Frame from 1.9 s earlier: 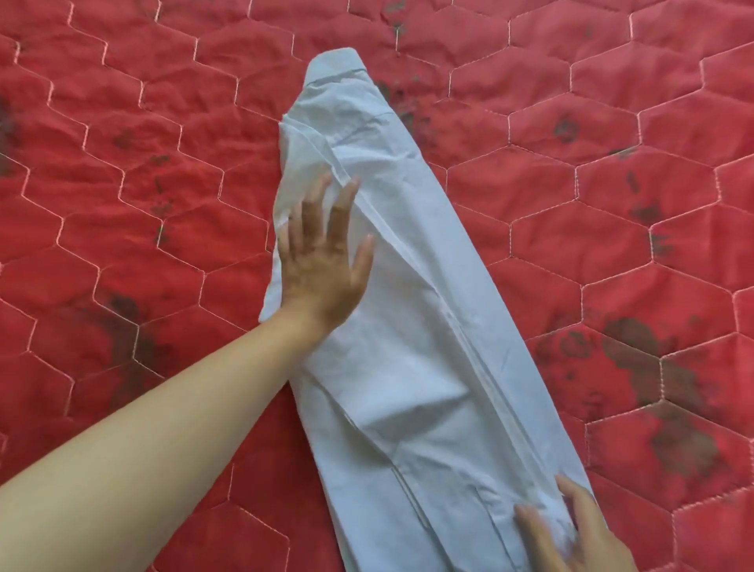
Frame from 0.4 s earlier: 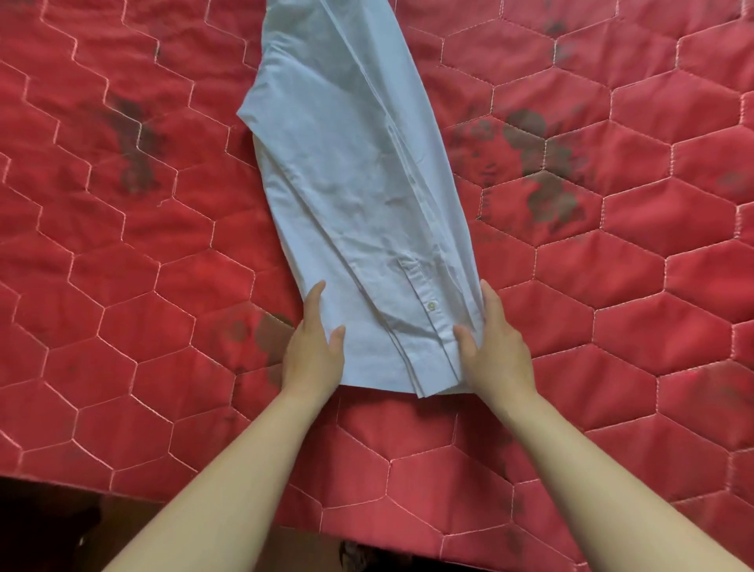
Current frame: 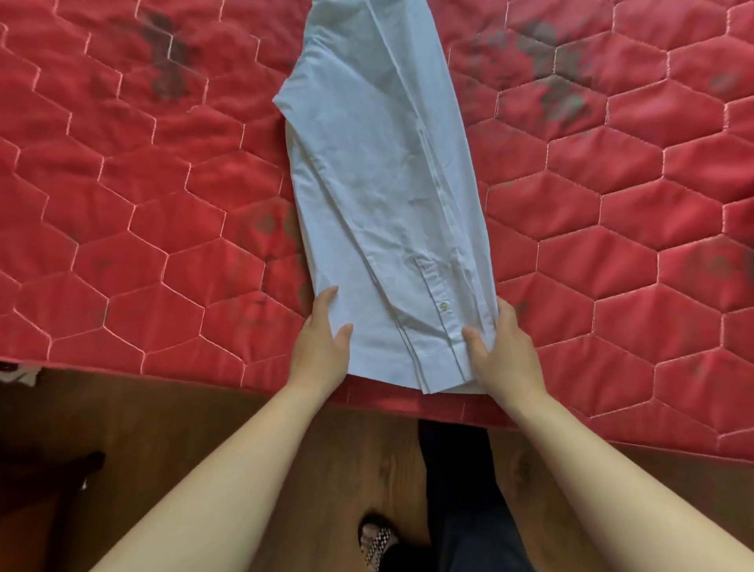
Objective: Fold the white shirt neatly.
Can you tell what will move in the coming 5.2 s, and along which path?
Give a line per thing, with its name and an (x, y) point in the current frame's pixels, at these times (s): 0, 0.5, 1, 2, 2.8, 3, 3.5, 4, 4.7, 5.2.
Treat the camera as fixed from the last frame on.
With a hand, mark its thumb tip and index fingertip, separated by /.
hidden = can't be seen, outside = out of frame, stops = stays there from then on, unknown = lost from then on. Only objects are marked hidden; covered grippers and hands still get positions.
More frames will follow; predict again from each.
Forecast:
white shirt: (389, 195) (383, 222) (384, 57) (367, 77) (379, 137) (371, 109) (369, 121) (365, 123) (363, 108) (367, 61)
left hand: (346, 324)/(334, 284) (348, 344)/(358, 335) (324, 105)/(330, 93) (324, 133)/(300, 92) (327, 89)/(316, 84) (310, 60)/(301, 69) (347, 146)/(347, 130) (354, 224)/(350, 191) (323, 230)/(346, 208) (281, 43)/(301, 50)
right hand: (466, 328)/(487, 295) (452, 431)/(445, 385) (512, 105)/(497, 77) (411, 111)/(435, 83) (409, 57)/(420, 24) (408, 24)/(416, 15) (401, 127)/(391, 108) (416, 200)/(415, 176) (431, 204)/(422, 200) (444, 46)/(438, 25)

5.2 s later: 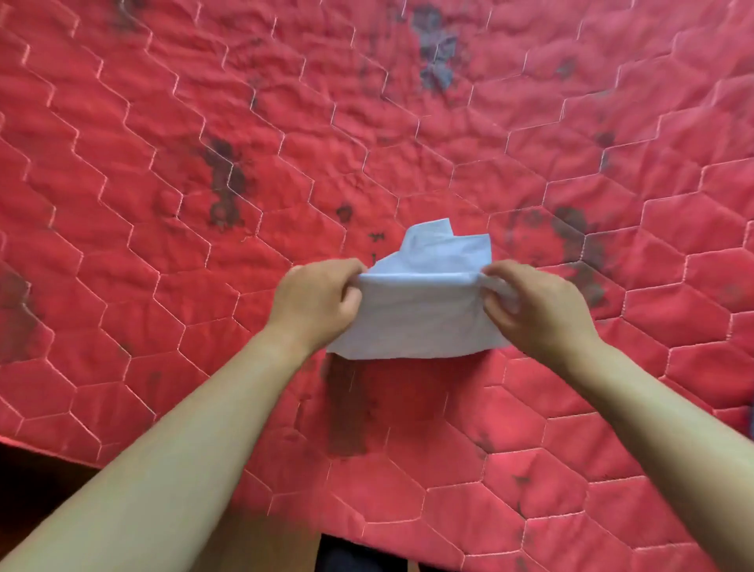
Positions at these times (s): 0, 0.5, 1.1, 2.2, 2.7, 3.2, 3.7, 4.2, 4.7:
white shirt: (421, 301) (413, 288) (423, 306) outside outside outside outside outside outside
left hand: (349, 287)/(363, 276) (381, 275)/(351, 242) (395, 283)/(370, 255) outside outside outside outside outside outside
right hand: (489, 294)/(485, 274) (461, 265)/(487, 234) (459, 293)/(486, 269) outside outside outside outside outside outside

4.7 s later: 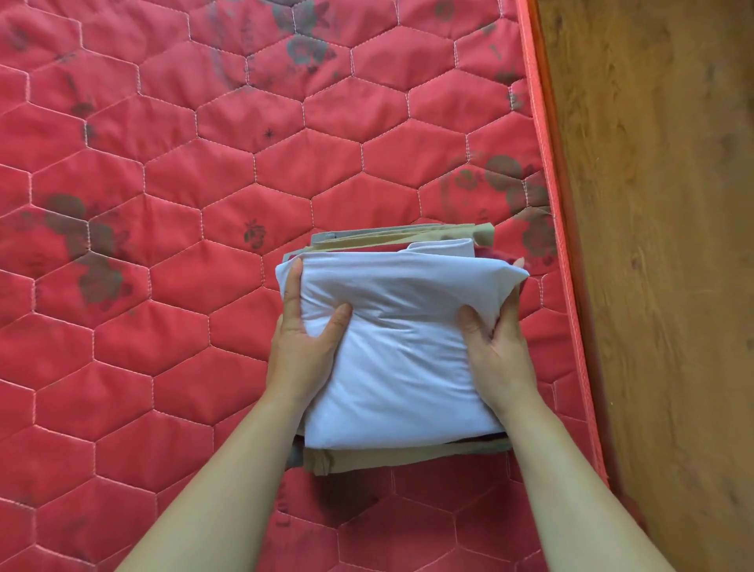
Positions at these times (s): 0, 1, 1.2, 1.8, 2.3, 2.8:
white shirt: (403, 348) outside outside outside outside outside
stack of folded clothes: (403, 363) hidden hidden hidden hidden outside
left hand: (348, 304)/(297, 256) outside outside outside outside outside
right hand: (461, 306)/(514, 257) outside outside outside outside outside

